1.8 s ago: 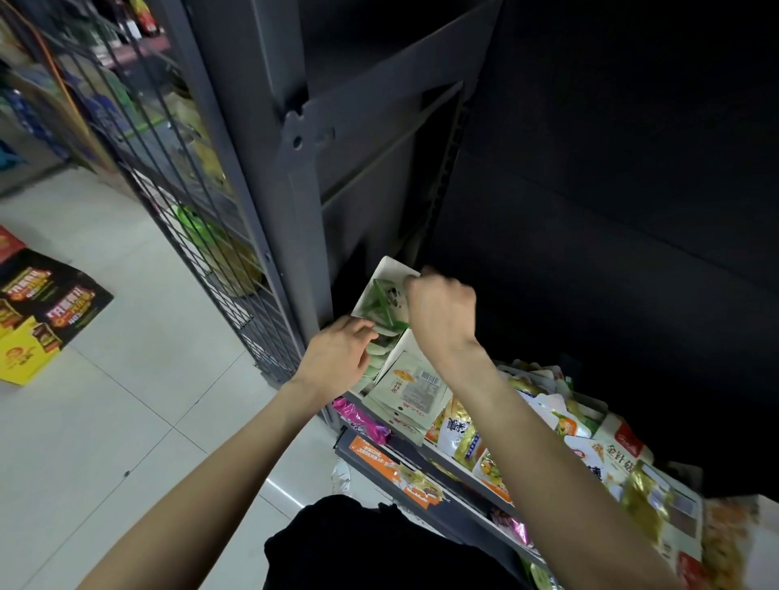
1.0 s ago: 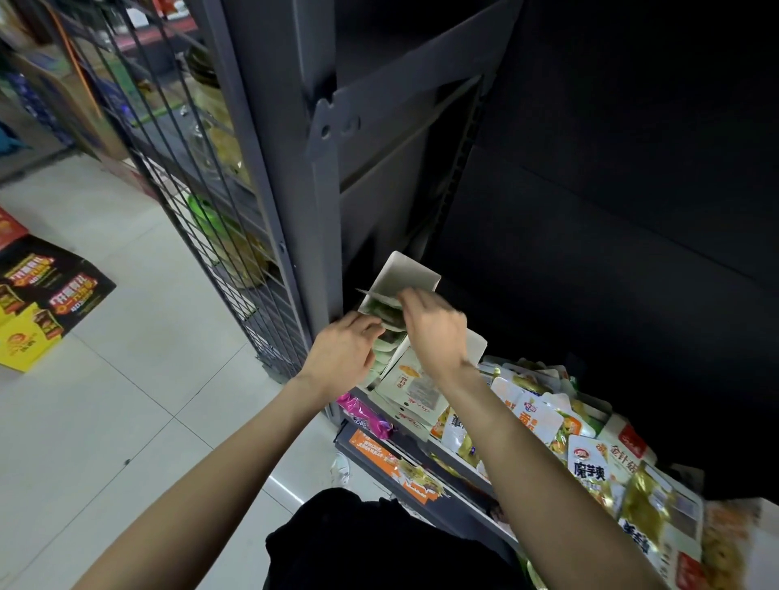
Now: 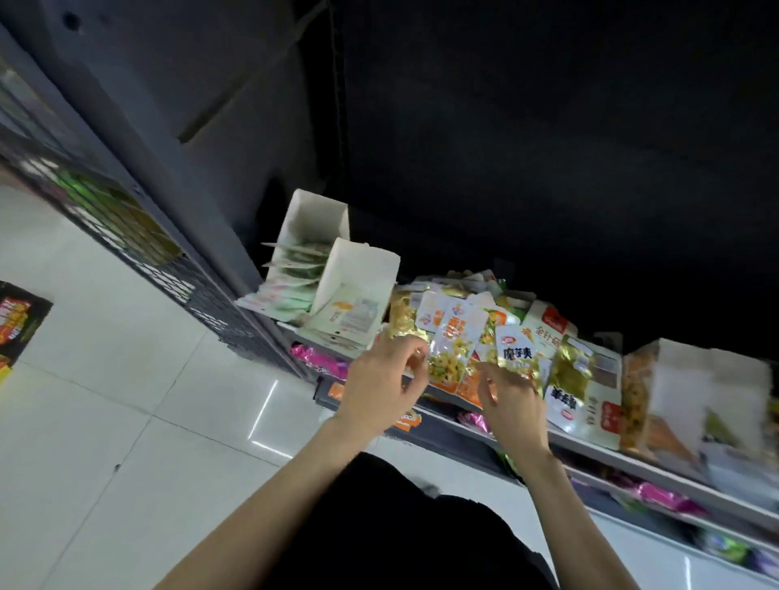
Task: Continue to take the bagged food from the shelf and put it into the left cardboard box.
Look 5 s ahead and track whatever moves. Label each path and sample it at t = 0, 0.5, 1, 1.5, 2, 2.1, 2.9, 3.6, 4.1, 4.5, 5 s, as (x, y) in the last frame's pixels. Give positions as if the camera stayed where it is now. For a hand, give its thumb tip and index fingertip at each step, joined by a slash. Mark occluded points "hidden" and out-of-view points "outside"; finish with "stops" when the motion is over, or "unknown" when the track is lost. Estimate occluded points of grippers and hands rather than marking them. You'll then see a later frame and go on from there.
orange and white snack packet: (454, 343) (459, 338) (482, 353) (762, 491) (666, 444) (674, 442) (678, 442) hidden hidden hidden hidden
orange and white snack packet: (470, 382) (470, 382) (470, 382) (470, 382) (470, 382) (470, 382) (470, 387) (696, 430) (719, 455) (683, 437) (684, 437)
left hand: (424, 358)/(424, 350) (464, 371)/(433, 327) (479, 378)/(457, 337) (647, 394)/(649, 354) (669, 461)/(656, 415) (667, 460)/(663, 425) (471, 393)/(464, 357) (677, 431)/(662, 418) (700, 448)/(690, 459) (635, 419)/(629, 427) (529, 395)/(513, 362)
right hand: (486, 385)/(478, 371) (495, 433)/(494, 398) (507, 385)/(514, 362) outside/(766, 487) (692, 447)/(663, 423) (688, 449)/(663, 428) (516, 424)/(507, 387) (693, 459)/(742, 451) (732, 486)/(734, 469) (701, 458)/(689, 451) (547, 409)/(552, 377)

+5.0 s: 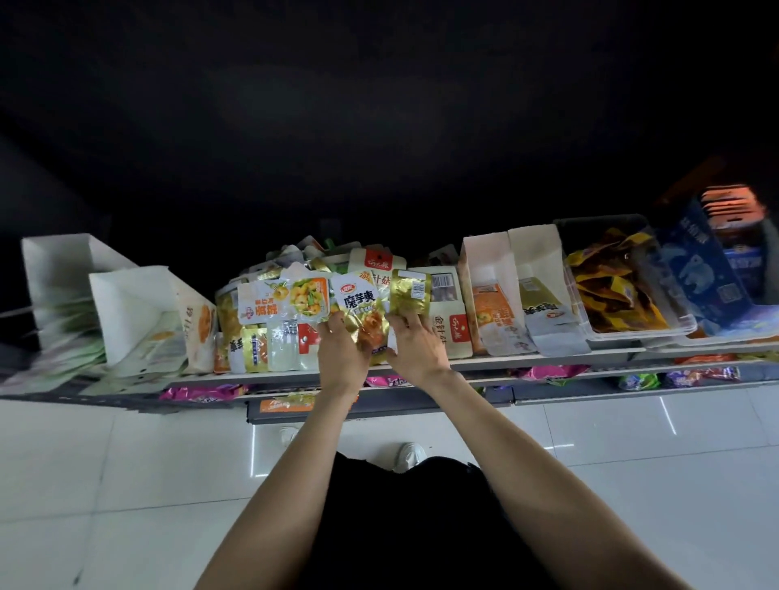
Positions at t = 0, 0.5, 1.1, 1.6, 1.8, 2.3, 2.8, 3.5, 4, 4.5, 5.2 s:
gold and white konjac packet: (362, 311) (380, 300) (585, 293) (545, 305) (547, 312) (547, 312) hidden hidden hidden hidden hidden
gold and white konjac packet: (408, 299) (408, 299) (408, 299) (408, 299) (408, 299) (409, 313) (488, 285) (544, 306) (541, 297) stops
pale green enoki mushroom pouch: (450, 331) (450, 331) (450, 331) (450, 331) (450, 331) (450, 331) (450, 331) (450, 331) (450, 331) (426, 331) (250, 336)
left hand: (370, 342)/(346, 318) (354, 308)/(357, 291) (491, 319)/(468, 292) (481, 319)/(468, 289) (421, 326)/(410, 309) (397, 338)/(390, 323) (455, 293)/(456, 282) (480, 315)/(469, 284) (412, 333)/(404, 300) (408, 322)/(412, 290) (140, 364)/(131, 340)
right hand: (387, 348)/(387, 316) (412, 312)/(436, 257) (610, 306)/(617, 320) (549, 313)/(534, 302) (474, 329)/(454, 317) (397, 366)/(406, 314) (514, 296)/(513, 293) (565, 306)/(534, 293) (449, 347)/(436, 323) (425, 358)/(429, 324) (289, 331)/(294, 330)

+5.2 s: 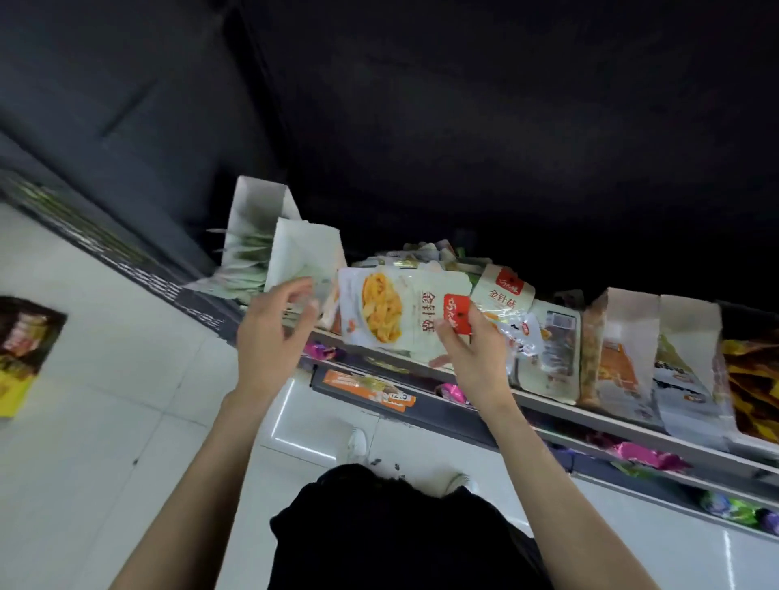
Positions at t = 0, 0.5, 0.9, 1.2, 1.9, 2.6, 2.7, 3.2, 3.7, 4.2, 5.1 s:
pale green enoki mushroom pouch: (404, 310) (283, 275) (290, 291) stops
orange and white snack packet: (410, 289) (410, 289) (410, 289) (410, 289) (404, 292) (675, 375) (667, 377) (621, 371) (618, 369) (618, 369) hidden
orange and white snack packet: (449, 318) (449, 318) (449, 318) (449, 318) (449, 318) (449, 318) (449, 318) (449, 318) (436, 305) (432, 304) (650, 373)
left hand: (314, 303)/(313, 280) (271, 333)/(279, 319) (265, 333)/(276, 312) (360, 302)/(363, 285) (394, 283)/(394, 273) (578, 375)/(566, 356) (596, 389)/(587, 357) (544, 374)/(553, 351) (429, 306)/(401, 280) (430, 318)/(411, 302) (618, 347)/(620, 318)
right hand: (437, 318)/(439, 318) (327, 293)/(307, 272) (295, 300)/(298, 287) (424, 338)/(428, 312) (433, 337)/(439, 313) (697, 398)/(696, 384) (690, 384)/(692, 367) (613, 389)/(606, 387) (484, 343)/(476, 320) (449, 332)/(456, 295) (694, 403)/(691, 371)

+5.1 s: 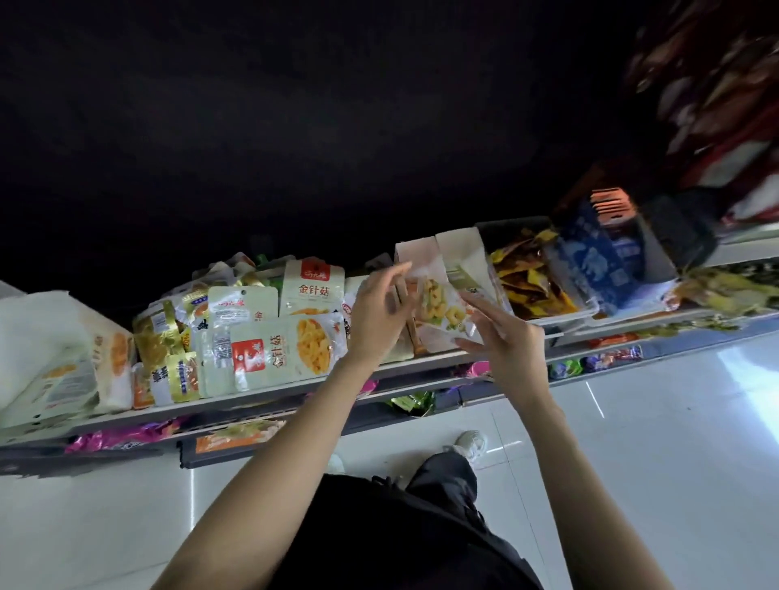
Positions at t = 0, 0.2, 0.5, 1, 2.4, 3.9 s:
orange and white snack packet: (443, 307) (434, 297) stops
pale green enoki mushroom pouch: (287, 350) (287, 350) (287, 350) (298, 348) (325, 276) hidden
left hand: (416, 295)/(409, 268) (420, 310)/(405, 287) (415, 316)/(406, 285) (273, 351)/(246, 331) (226, 320)/(216, 321) (30, 387)/(53, 373)
right hand: (477, 318)/(464, 293) (471, 298)/(440, 270) (430, 308)/(414, 282) (357, 353)/(337, 339) (324, 285)/(327, 268) (116, 388)/(117, 377)

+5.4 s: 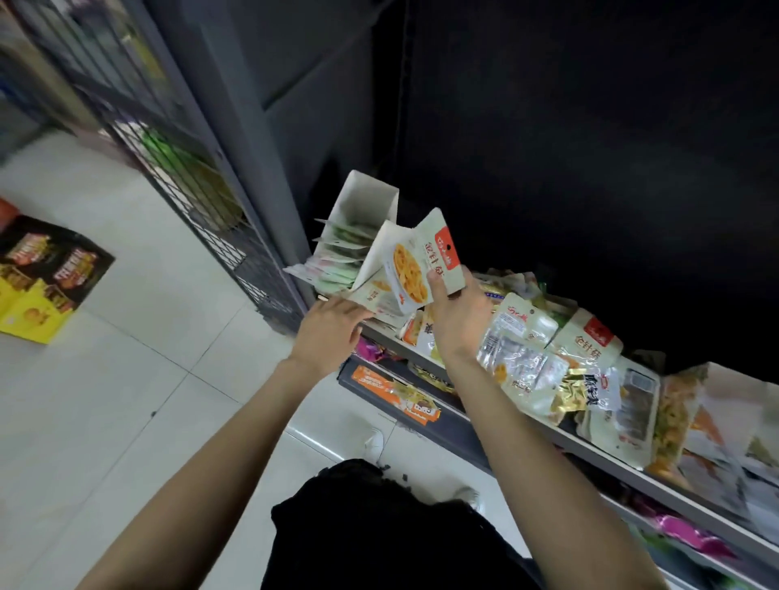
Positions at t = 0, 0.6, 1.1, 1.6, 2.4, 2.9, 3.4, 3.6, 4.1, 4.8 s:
pale green enoki mushroom pouch: (420, 263) (385, 293) (385, 295) (385, 295) (385, 295) (385, 295) hidden hidden hidden hidden
pale green enoki mushroom pouch: (521, 369) (521, 369) (521, 369) (515, 365) (564, 348) (517, 371) (443, 292) (423, 263) (384, 289) (379, 294)
pale green enoki mushroom pouch: hidden hidden hidden hidden hidden hidden (497, 357) (497, 357) (497, 357) (510, 365)
left hand: (354, 334)/(366, 319) (350, 333)/(366, 319) (488, 366)/(480, 346) (485, 358)/(471, 335) (518, 306)/(519, 307) (512, 334)/(527, 311) (391, 285)/(387, 267) (365, 301)/(363, 279) (357, 330)/(366, 326) (488, 358)/(478, 323)
right hand: (434, 272)/(439, 271) (396, 316)/(394, 302) (527, 392)/(537, 368) (518, 391)/(527, 363) (603, 346)/(594, 344) (516, 344)/(529, 338) (470, 293)/(474, 284) (448, 260)/(452, 255) (382, 307)/(379, 287) (522, 402)/(527, 372)

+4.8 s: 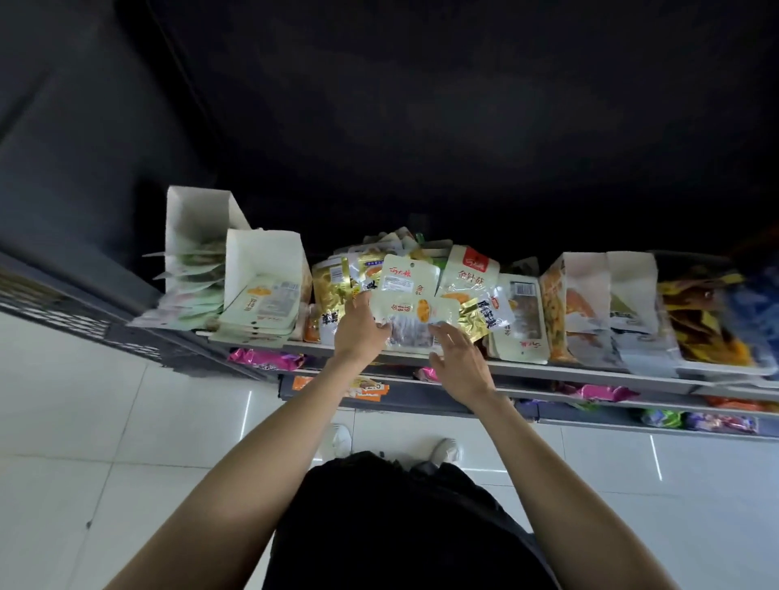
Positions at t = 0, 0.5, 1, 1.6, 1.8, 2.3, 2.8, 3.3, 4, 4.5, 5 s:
pale green enoki mushroom pouch: (408, 324) (451, 295) (296, 260) (262, 304) stops
gold and white konjac packet: (332, 290) hidden hidden hidden hidden (335, 287) (368, 290) (505, 342) (656, 321) (644, 314) (643, 310)
left hand: (390, 324)/(370, 295) (387, 283)/(380, 262) (266, 366)/(266, 340) (260, 347)/(266, 342) (277, 340)/(279, 329) (370, 320)/(366, 295) (340, 293)/(339, 279) (478, 323)/(479, 302) (573, 338)/(564, 309) (512, 326)/(502, 301) (489, 319)/(478, 305)
right hand: (432, 351)/(428, 322) (454, 295)/(457, 286) (331, 261)/(328, 247) (283, 317)/(275, 305) (305, 309)/(305, 295) (425, 351)/(417, 336) (415, 337)/(423, 308) (538, 351)/(550, 341) (685, 332)/(662, 320) (645, 333)/(638, 326) (616, 354)/(608, 336)

